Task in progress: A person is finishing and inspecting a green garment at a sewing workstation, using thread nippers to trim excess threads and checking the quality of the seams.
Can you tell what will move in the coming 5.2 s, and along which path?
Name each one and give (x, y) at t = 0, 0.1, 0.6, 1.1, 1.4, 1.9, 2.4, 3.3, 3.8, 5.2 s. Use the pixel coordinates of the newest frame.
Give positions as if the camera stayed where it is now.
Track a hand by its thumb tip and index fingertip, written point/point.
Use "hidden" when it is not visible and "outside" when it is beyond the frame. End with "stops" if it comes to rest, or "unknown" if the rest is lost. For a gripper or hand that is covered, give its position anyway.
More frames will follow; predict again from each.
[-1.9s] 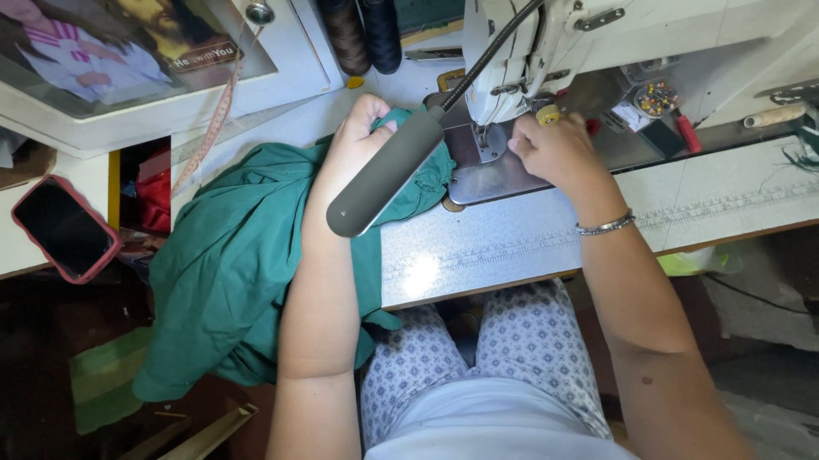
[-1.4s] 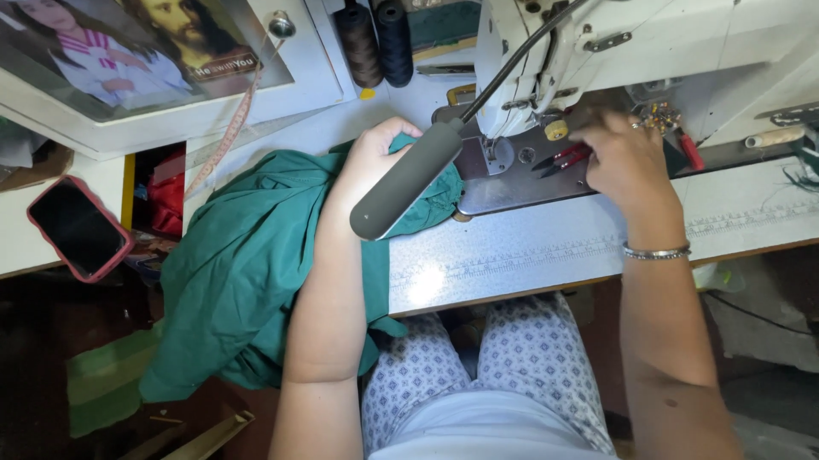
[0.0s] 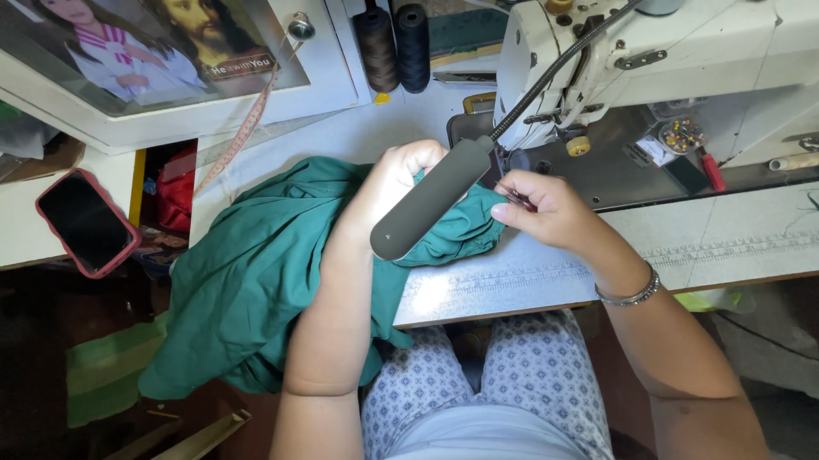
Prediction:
green garment: (271, 262) (271, 261) (277, 249) (278, 246) (277, 247) (281, 248) (267, 273) (274, 262) (279, 259) (280, 259)
red-handled thread nippers: (518, 198) (512, 192) (507, 206) (504, 210) (505, 205) (507, 197) (509, 190) (512, 183) (510, 183) (502, 190)
left hand: (459, 189)/(438, 193) (453, 183)/(429, 182) (460, 157)/(439, 156) (463, 166)/(445, 163) (462, 164)/(444, 164) (458, 169)/(447, 162) (422, 186)/(430, 163) (442, 177)/(412, 177) (447, 181)/(415, 179) (468, 193)/(430, 196)
right hand: (492, 211)/(496, 209) (497, 201)/(494, 199) (490, 175)/(487, 199) (483, 178)/(486, 203) (485, 180)/(475, 193) (503, 176)/(492, 196) (484, 189)/(489, 184) (498, 185)/(489, 174) (496, 185)/(492, 175) (492, 190)/(491, 190)

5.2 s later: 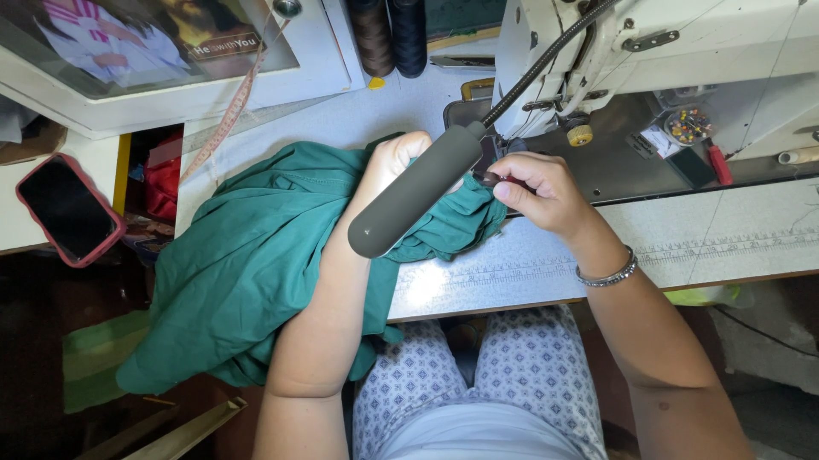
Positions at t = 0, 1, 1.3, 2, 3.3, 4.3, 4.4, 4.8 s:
red-handled thread nippers: (502, 181) (503, 181) (501, 177) (497, 181) (502, 181) (505, 178) (513, 175) (534, 176)
left hand: (465, 184)/(424, 187) (464, 191)/(437, 189) (462, 189)/(436, 192) (460, 186)/(442, 192) (462, 189)/(441, 193) (458, 185)/(442, 192) (460, 185)/(443, 188) (427, 167)/(440, 153)
right hand: (491, 181)/(490, 181) (488, 182)/(483, 184) (486, 179)/(481, 181) (488, 181)/(487, 186) (489, 185)/(487, 183) (495, 178)/(492, 183) (493, 185)/(493, 178) (498, 185)/(515, 180)

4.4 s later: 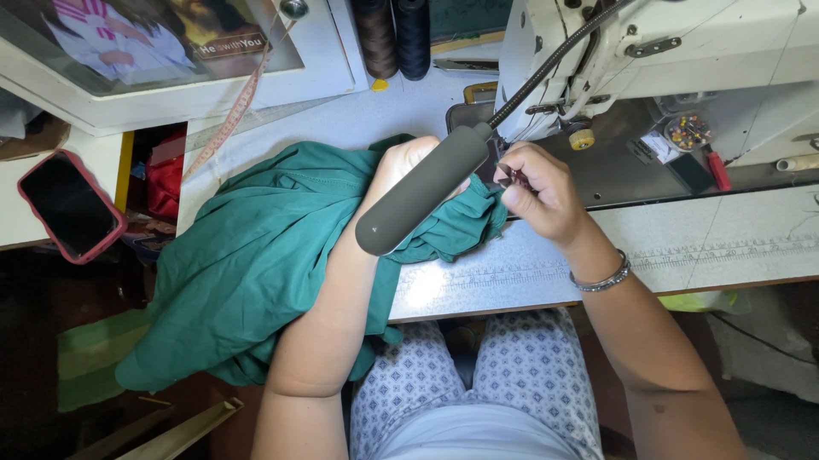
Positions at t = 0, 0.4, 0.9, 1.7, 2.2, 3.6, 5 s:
red-handled thread nippers: (516, 178) (537, 179) (521, 184) (501, 176) (500, 179) (507, 179) (508, 181)
left hand: (463, 187)/(446, 190) (431, 168)/(444, 155) (447, 167)/(415, 182) (470, 173)/(427, 183) (476, 178)/(437, 188) (474, 178)/(448, 185) (477, 177)/(451, 179)
right hand: (495, 187)/(495, 180) (500, 187)/(517, 183) (500, 194)/(499, 177) (501, 185)/(492, 180) (501, 187)/(495, 182) (498, 185)/(496, 185) (496, 186)/(497, 188)

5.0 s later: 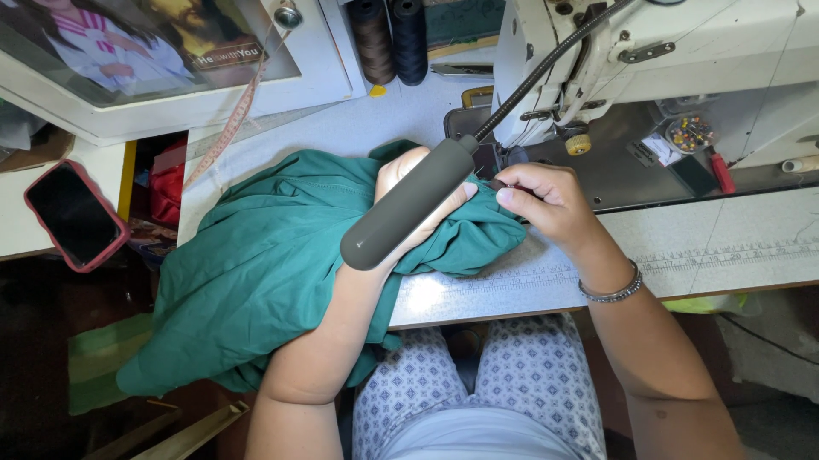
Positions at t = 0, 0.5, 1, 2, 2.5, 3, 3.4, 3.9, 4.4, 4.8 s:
left hand: (472, 184)/(446, 186) (473, 184)/(451, 184) (474, 185)/(449, 183) (484, 189)/(479, 177) (484, 191)/(479, 179) (480, 184)/(466, 158) (478, 183)/(458, 156) stops

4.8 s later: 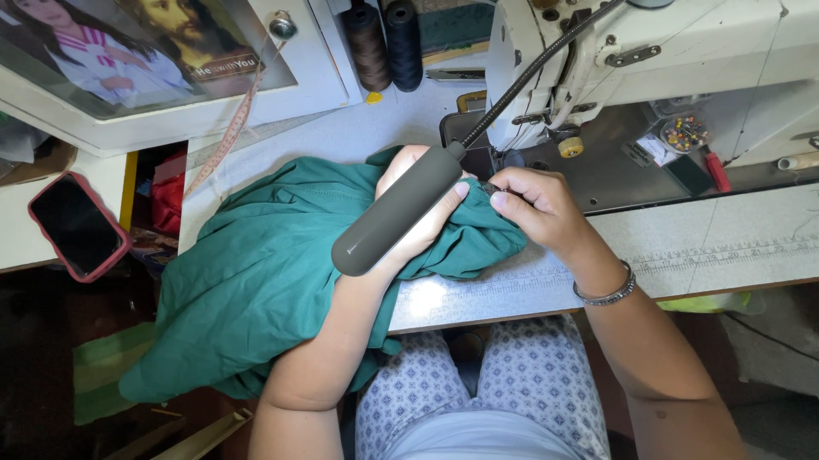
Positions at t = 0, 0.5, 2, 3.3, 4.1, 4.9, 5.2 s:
left hand: (465, 179)/(450, 163) (467, 181)/(455, 164) (471, 193)/(469, 180) (473, 202)/(476, 184) (475, 207)/(479, 190) stops

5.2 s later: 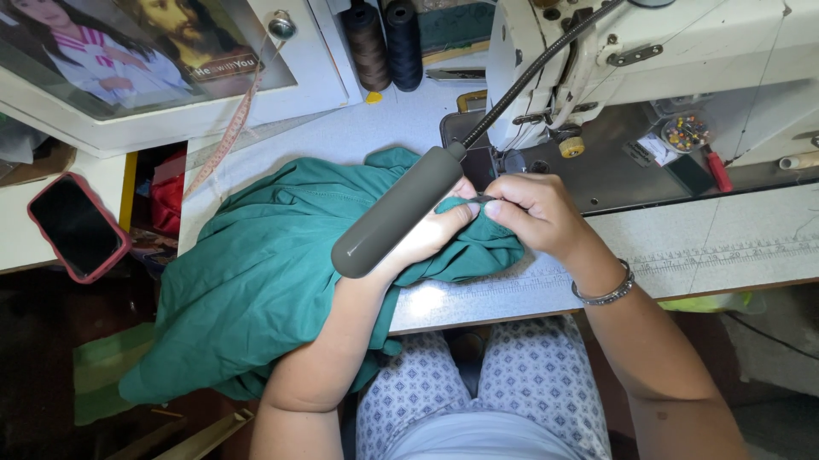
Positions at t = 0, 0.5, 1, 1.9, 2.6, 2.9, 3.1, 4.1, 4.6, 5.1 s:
green garment: (269, 267) (268, 269) (263, 271) (264, 271) (265, 271) (264, 272) (265, 271) (253, 276) (247, 279) (253, 268)
red-handled thread nippers: (489, 199) (525, 184) (540, 182) (509, 201) (563, 193) (584, 190) (589, 190) (562, 202) (482, 202) (496, 188)
left hand: (474, 209)/(477, 194) (462, 184)/(456, 169) (461, 178)/(453, 164) (475, 189)/(480, 181) (426, 181)/(437, 168) (431, 192)/(429, 169) (453, 212)/(448, 182) (422, 172)/(431, 170) (437, 186)/(438, 179) (434, 182)/(441, 174)
right hand: (488, 200)/(488, 213) (495, 193)/(496, 171) (517, 165)/(509, 171) (494, 181)/(493, 184) (534, 165)/(530, 167) (555, 172)/(550, 179) (561, 174)/(559, 181) (530, 195)/(531, 207) (459, 205)/(475, 193) (468, 184)/(476, 186)

